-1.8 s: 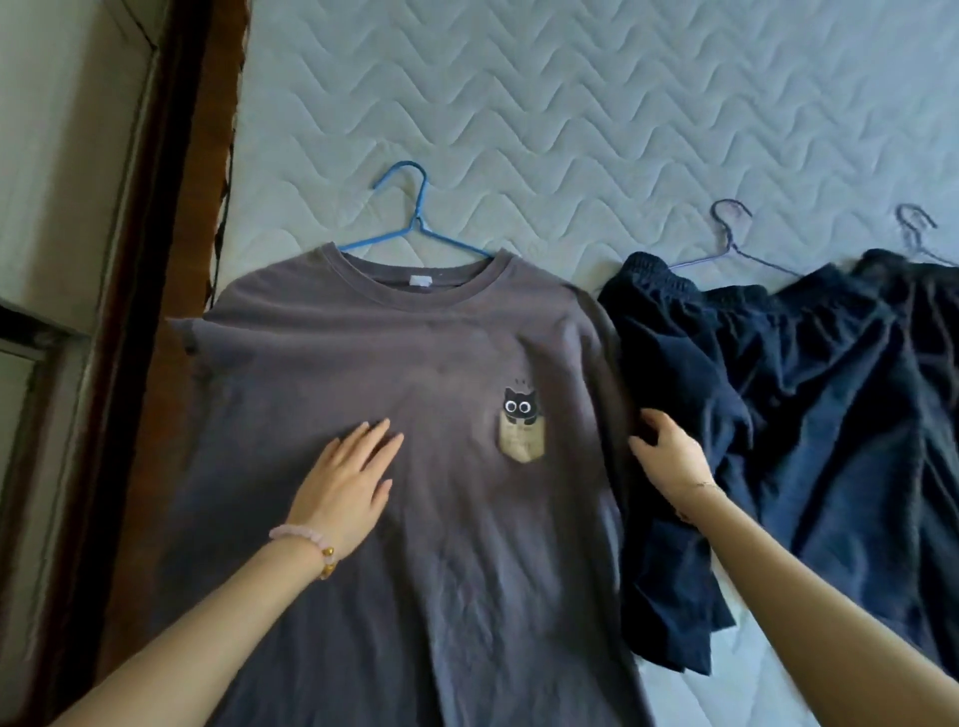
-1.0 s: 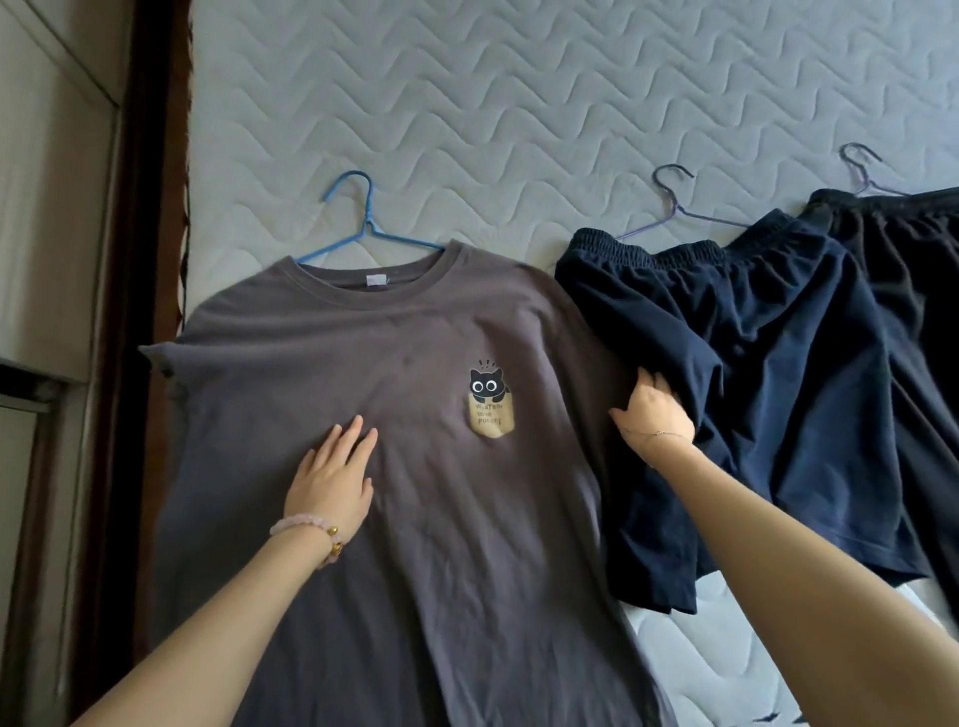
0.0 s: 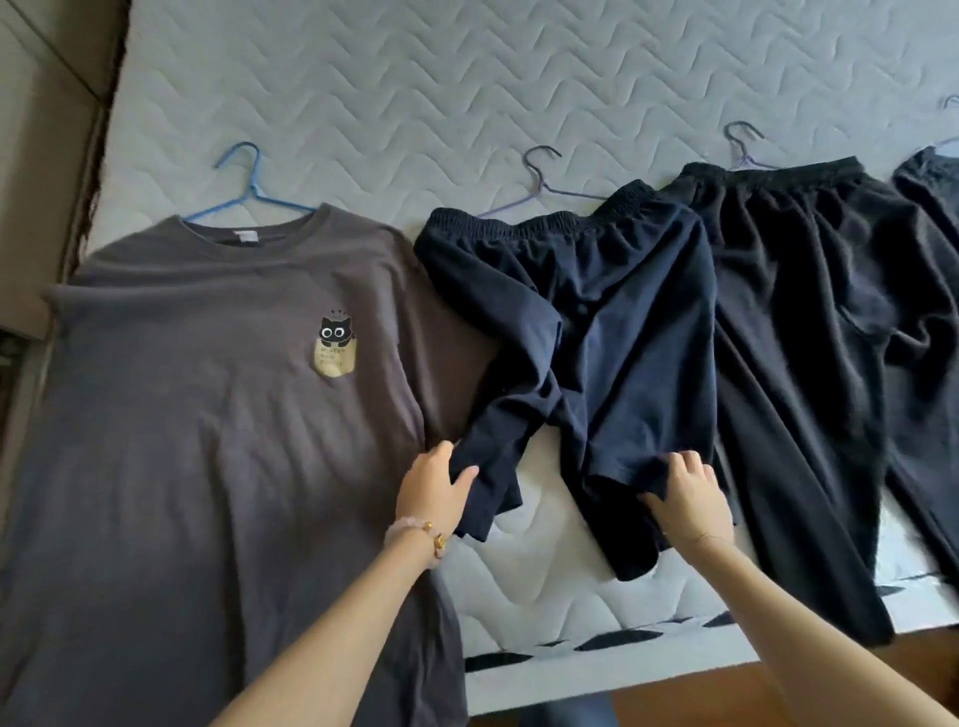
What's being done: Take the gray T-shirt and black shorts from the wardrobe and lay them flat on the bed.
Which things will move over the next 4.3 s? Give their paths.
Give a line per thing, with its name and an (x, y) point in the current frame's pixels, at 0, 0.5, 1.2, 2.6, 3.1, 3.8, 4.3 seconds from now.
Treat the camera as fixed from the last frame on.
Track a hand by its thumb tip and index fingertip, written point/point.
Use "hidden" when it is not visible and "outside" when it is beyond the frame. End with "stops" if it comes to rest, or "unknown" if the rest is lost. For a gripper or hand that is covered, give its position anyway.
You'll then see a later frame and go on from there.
dark shorts with white print on hanger: (577, 337) (593, 353) (575, 356) (603, 354) (577, 370) (525, 386) (510, 382)
left hand: (474, 460)/(453, 446) (406, 538)/(391, 542) (510, 508)/(486, 486) (545, 453)/(557, 448) (344, 525)/(334, 521) (176, 500)/(176, 513) (328, 374)/(319, 363)
right hand: (644, 498)/(664, 466) (737, 514)/(707, 485) (549, 507)/(532, 506) (656, 464)/(638, 477) (518, 585)/(516, 578) (381, 601)/(378, 621) (580, 430)/(572, 420)

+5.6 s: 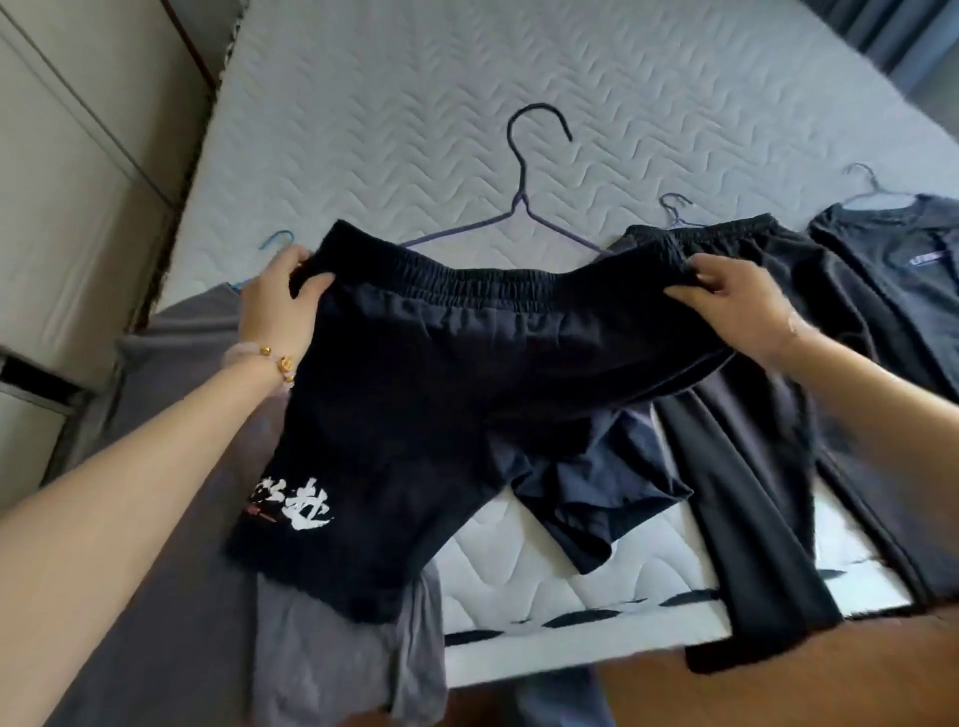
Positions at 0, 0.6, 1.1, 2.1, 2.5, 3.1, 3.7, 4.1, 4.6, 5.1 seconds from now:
dark shorts with white print on hanger: (479, 397) (543, 518) (521, 490) (519, 409) (516, 403) (492, 391) stops
black trousers on hanger: (772, 420) (772, 420) (772, 420) (772, 420) (772, 420) (772, 420) (804, 381) (822, 386) (823, 386) (842, 397)
left hand: (326, 262)/(319, 258) (285, 306)/(295, 314) (386, 333)/(382, 332) (340, 543)/(335, 544) (350, 554)/(323, 545) (669, 611)/(665, 596) (788, 561)/(752, 568) (747, 606)/(728, 578) (753, 642)/(739, 633) (680, 692)/(670, 683)
right hand: (660, 286)/(667, 281) (771, 264)/(758, 275) (612, 309)/(615, 301) (705, 436)/(727, 417) (754, 472)/(753, 477) (881, 544)/(863, 532) (824, 564)/(820, 556) (784, 569)/(781, 577) (840, 599)/(819, 599) (885, 701)/(914, 715)

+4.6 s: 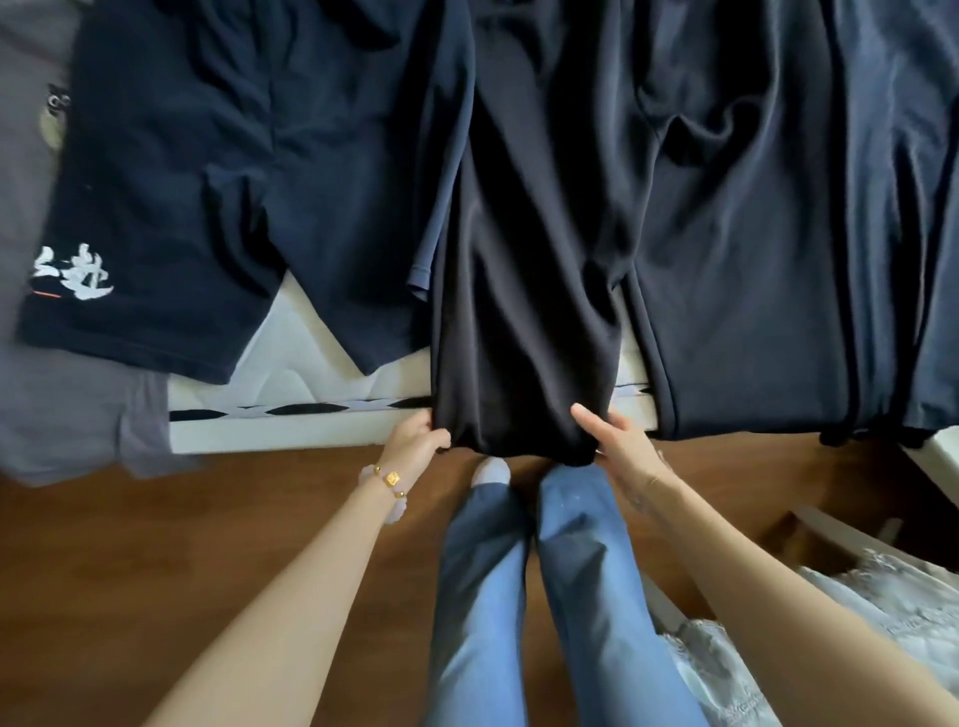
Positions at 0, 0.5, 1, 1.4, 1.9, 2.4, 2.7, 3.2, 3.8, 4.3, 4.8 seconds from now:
black trousers on hanger: (637, 165) (643, 180) (655, 177) (641, 178) (634, 198) (603, 205) (590, 222) (545, 207) stops
black Li-Ning T-shirt on hanger: (899, 195) (899, 195) (899, 195) (899, 195) (899, 195) (899, 195) (899, 195) (899, 195) (913, 166) outside outside
left hand: (454, 443)/(457, 434) (389, 475)/(390, 467) (492, 404)/(496, 388) (694, 405)/(664, 395) (676, 437)/(683, 432) (684, 431)/(680, 424) (632, 454)/(625, 452) (818, 393)/(823, 389) (900, 381)/(879, 395) (861, 365)/(860, 377) (808, 375)/(787, 381)
right hand: (567, 414)/(559, 413) (570, 501)/(581, 514) (743, 420)/(737, 402) (842, 380)/(845, 356) (848, 375)/(839, 370) (793, 362)/(782, 366) (860, 408)/(842, 403) outside outside outside outside

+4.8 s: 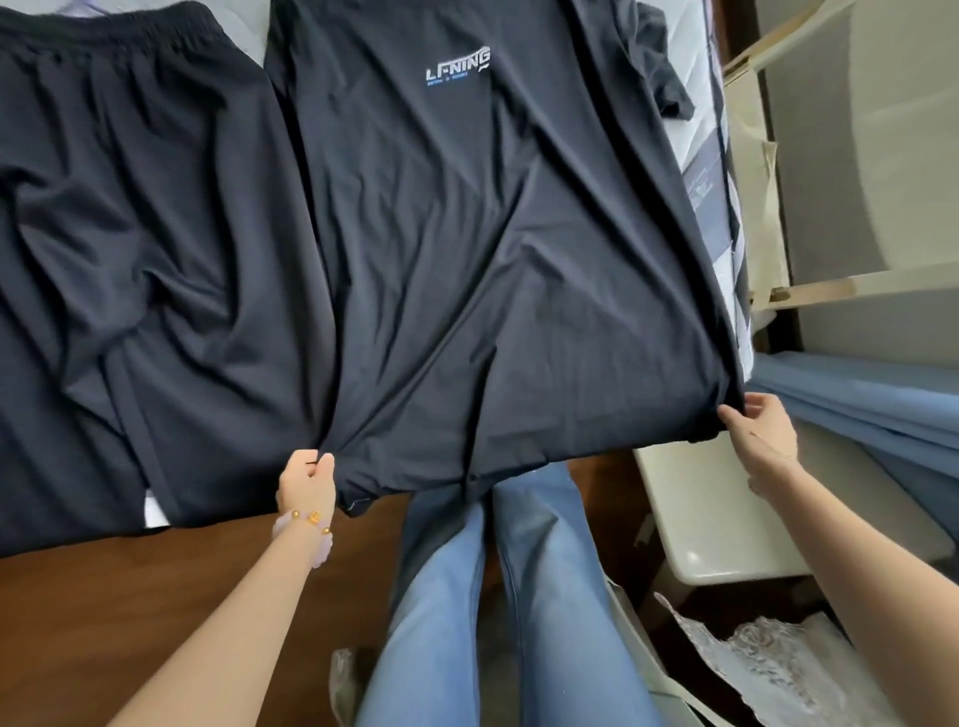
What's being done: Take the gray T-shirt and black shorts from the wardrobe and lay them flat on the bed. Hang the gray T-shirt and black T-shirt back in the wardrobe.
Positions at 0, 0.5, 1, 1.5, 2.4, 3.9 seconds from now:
black Li-Ning T-shirt on hanger: (509, 240) (522, 252) (527, 244) (515, 260) (505, 203) outside
left hand: (328, 457)/(326, 461) (369, 494)/(354, 491) (351, 449)/(342, 430) (344, 370)/(354, 366) (268, 176)/(251, 138) outside
right hand: (723, 408)/(736, 401) (770, 441)/(774, 443) (765, 377)/(759, 366) (688, 269)/(679, 256) outside unknown

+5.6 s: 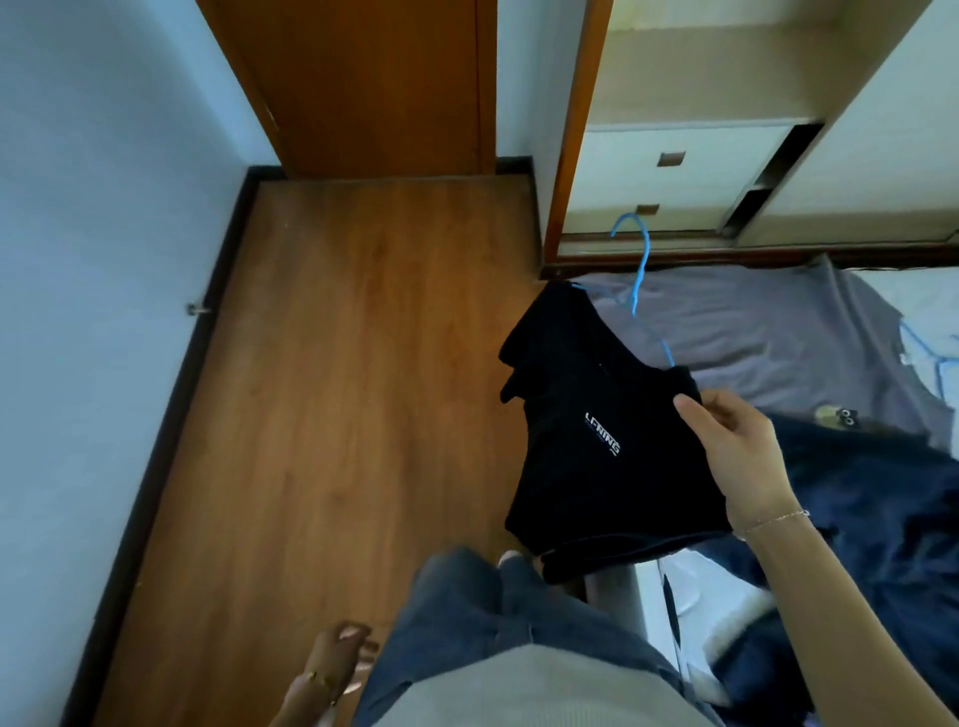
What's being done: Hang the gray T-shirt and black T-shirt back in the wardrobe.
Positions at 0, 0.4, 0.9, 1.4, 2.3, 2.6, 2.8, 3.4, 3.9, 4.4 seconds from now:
gray cat-print T-shirt on hanger: (749, 337) (749, 337) (749, 337) (749, 337) (766, 357) (785, 338) (797, 314) (735, 226) (603, 68) (520, 1)
black Li-Ning T-shirt on hanger: (607, 465) (645, 324) (701, 277) (755, 306) (713, 386) (717, 378) (730, 350) (701, 281) (652, 197) (629, 94)
left hand: (364, 638)/(373, 644) (428, 393)/(439, 397) (590, 243)/(595, 245) (774, 231)/(778, 240) (874, 306)/(871, 301) (885, 286)/(878, 286) (875, 268)/(863, 267) (761, 174)/(769, 175) outside outside
right hand: (676, 398)/(673, 414) (722, 288)/(713, 307) (846, 276)/(826, 302) (892, 332)/(881, 346) (823, 430)/(818, 439) (827, 419)/(818, 426) (831, 397)/(822, 408) (789, 297)/(774, 324) (770, 172)/(750, 188) (778, 29)/(754, 53)

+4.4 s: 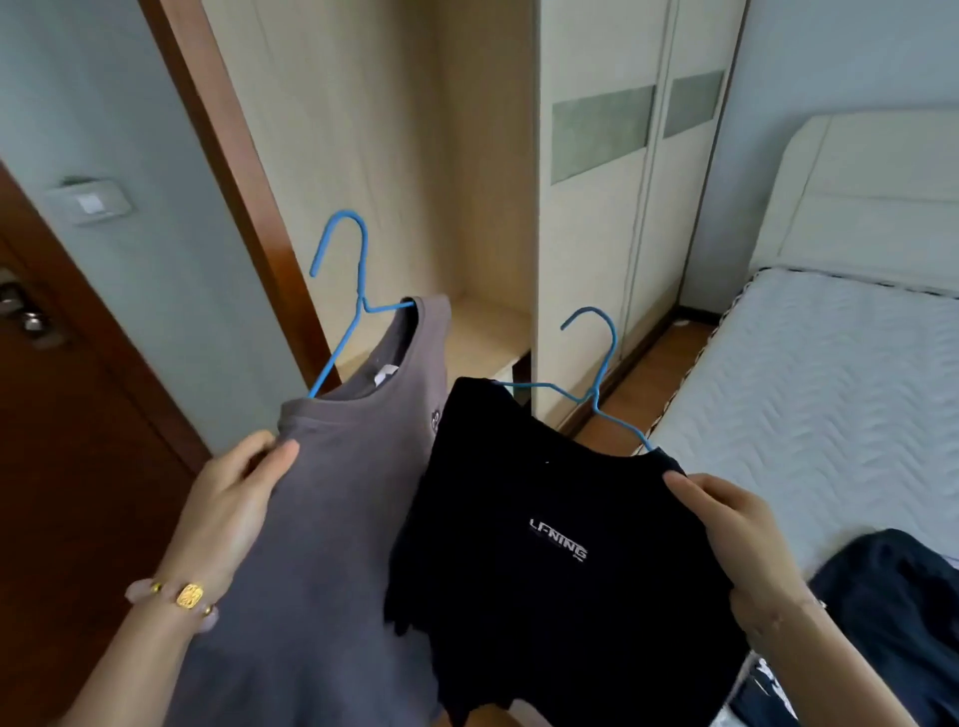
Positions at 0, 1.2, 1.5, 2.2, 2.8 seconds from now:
gray cat-print T-shirt on hanger: (330, 585) (400, 290) (370, 239) (238, 134) (238, 98)
black Li-Ning T-shirt on hanger: (562, 607) (487, 302) (448, 247) (333, 113) (319, 99)
left hand: (301, 438)/(292, 466) (377, 204)/(378, 212) (364, 155)/(360, 161) outside outside
right hand: (658, 477)/(653, 502) (482, 161)/(482, 179) (455, 134)/(449, 135) outside outside

